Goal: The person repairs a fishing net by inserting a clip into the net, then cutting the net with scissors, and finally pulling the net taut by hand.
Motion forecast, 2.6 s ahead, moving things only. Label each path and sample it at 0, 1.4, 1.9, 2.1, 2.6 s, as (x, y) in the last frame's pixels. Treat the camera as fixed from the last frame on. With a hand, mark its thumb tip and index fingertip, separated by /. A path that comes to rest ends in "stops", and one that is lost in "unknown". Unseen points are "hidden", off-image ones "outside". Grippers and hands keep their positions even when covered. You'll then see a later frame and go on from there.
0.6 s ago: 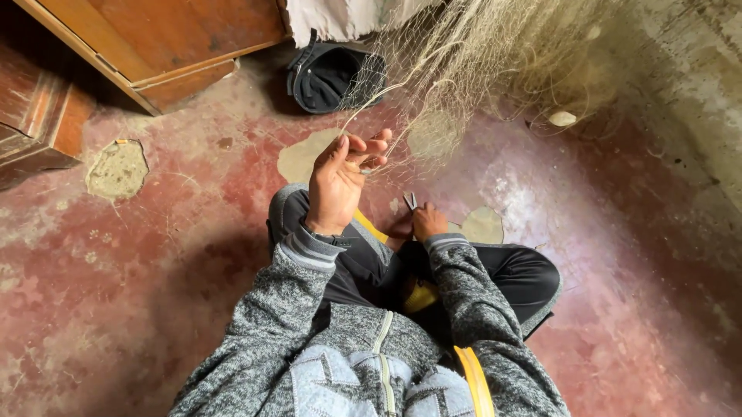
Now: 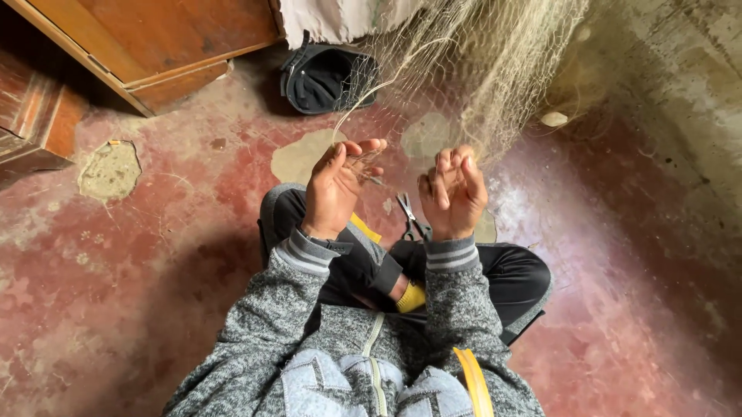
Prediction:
pale fishing net: (481, 64) (555, 108) (586, 113) (588, 106) (550, 81)
left hand: (340, 144)/(357, 149) (420, 203)/(426, 205) (442, 160)/(449, 173) (440, 142)/(438, 164) (404, 134)/(404, 156)
right hand: (469, 161)/(458, 162) (536, 230)/(529, 228) (576, 248)/(565, 248) (581, 250)/(569, 248) (538, 227)/(515, 211)

